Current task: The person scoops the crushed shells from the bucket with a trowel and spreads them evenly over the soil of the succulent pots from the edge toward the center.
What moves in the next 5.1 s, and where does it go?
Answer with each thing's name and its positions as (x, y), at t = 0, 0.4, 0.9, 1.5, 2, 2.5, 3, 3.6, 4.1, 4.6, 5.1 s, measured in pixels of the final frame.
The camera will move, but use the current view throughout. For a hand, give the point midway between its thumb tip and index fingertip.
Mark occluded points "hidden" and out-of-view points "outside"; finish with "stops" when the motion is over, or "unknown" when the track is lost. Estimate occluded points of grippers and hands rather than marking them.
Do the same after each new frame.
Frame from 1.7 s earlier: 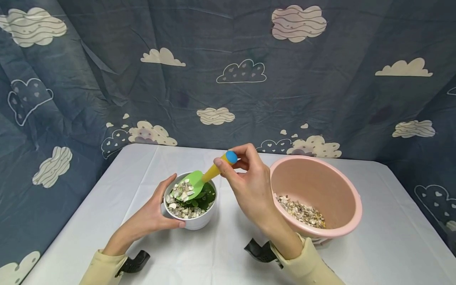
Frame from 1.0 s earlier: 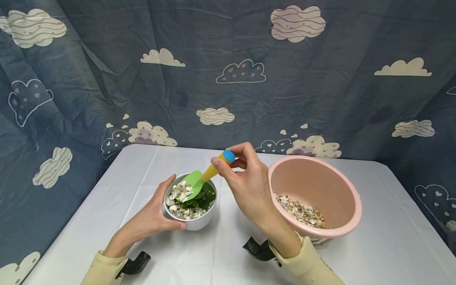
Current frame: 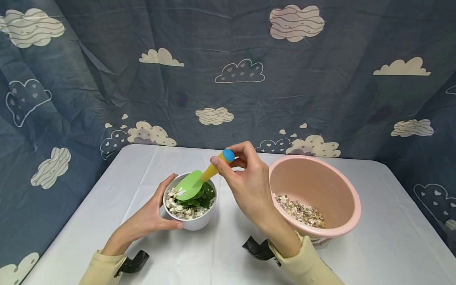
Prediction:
green trowel with yellow handle: (202, 178) (201, 178) (200, 178) (203, 177) (208, 174) (214, 169) (236, 169) (277, 171) (314, 174) (333, 174) (336, 180)
left hand: (186, 197) (186, 197) (186, 197) (186, 197) (186, 197) (186, 198) (186, 197) (186, 199) (196, 187) (230, 186) (258, 190)
right hand: (226, 157) (223, 158) (221, 161) (228, 160) (239, 156) (254, 153) (286, 157) (336, 165) (378, 167) (399, 168) (398, 174)

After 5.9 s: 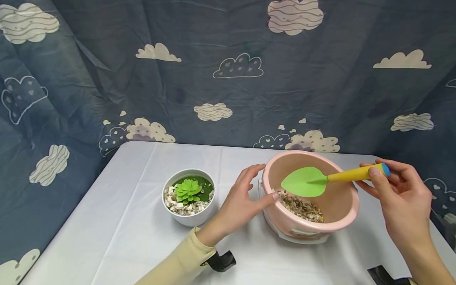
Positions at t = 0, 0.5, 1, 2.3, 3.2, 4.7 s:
green trowel with yellow handle: (328, 179) (324, 179) (320, 174) (314, 203) (316, 210) (314, 210)
right hand: (376, 165) (365, 161) (344, 152) (325, 171) (332, 190) (328, 183)

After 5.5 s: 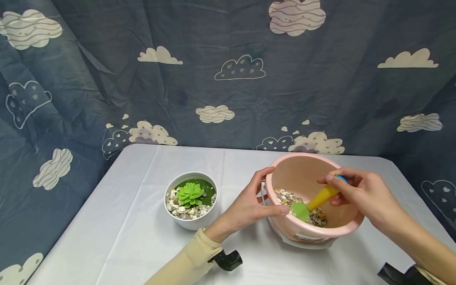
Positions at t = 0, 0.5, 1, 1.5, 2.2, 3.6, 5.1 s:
green trowel with yellow handle: (309, 207) (308, 197) (314, 192) (321, 192) (330, 191) (338, 182) (315, 173)
left hand: (286, 186) (286, 185) (285, 185) (285, 185) (285, 184) (265, 173) (190, 166)
right hand: (328, 178) (329, 172) (348, 176) (362, 177) (382, 179) (397, 171) (371, 160)

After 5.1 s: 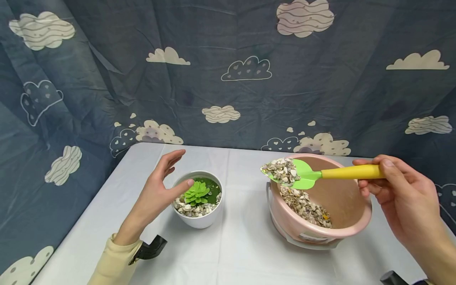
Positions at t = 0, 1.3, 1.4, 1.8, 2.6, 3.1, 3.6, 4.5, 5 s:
green trowel with yellow handle: (321, 174) (278, 179) (274, 179) (260, 181) (231, 184) (221, 187) (220, 187) (217, 186) (218, 184)
left hand: (196, 165) (193, 194) stops
right hand: (378, 162) (330, 167) (326, 168) (309, 170) (275, 175) (260, 179) (255, 179) (249, 176) (249, 171)

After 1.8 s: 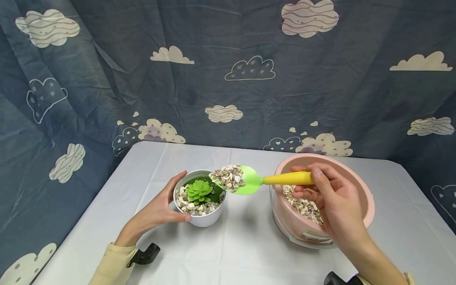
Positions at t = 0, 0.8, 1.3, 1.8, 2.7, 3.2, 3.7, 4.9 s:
green trowel with yellow handle: (264, 180) (235, 183) (226, 186) (224, 186) (222, 185) (222, 182) stops
right hand: (313, 170) (279, 174) (264, 178) (260, 178) (254, 175) (254, 170) (251, 169) (249, 169)

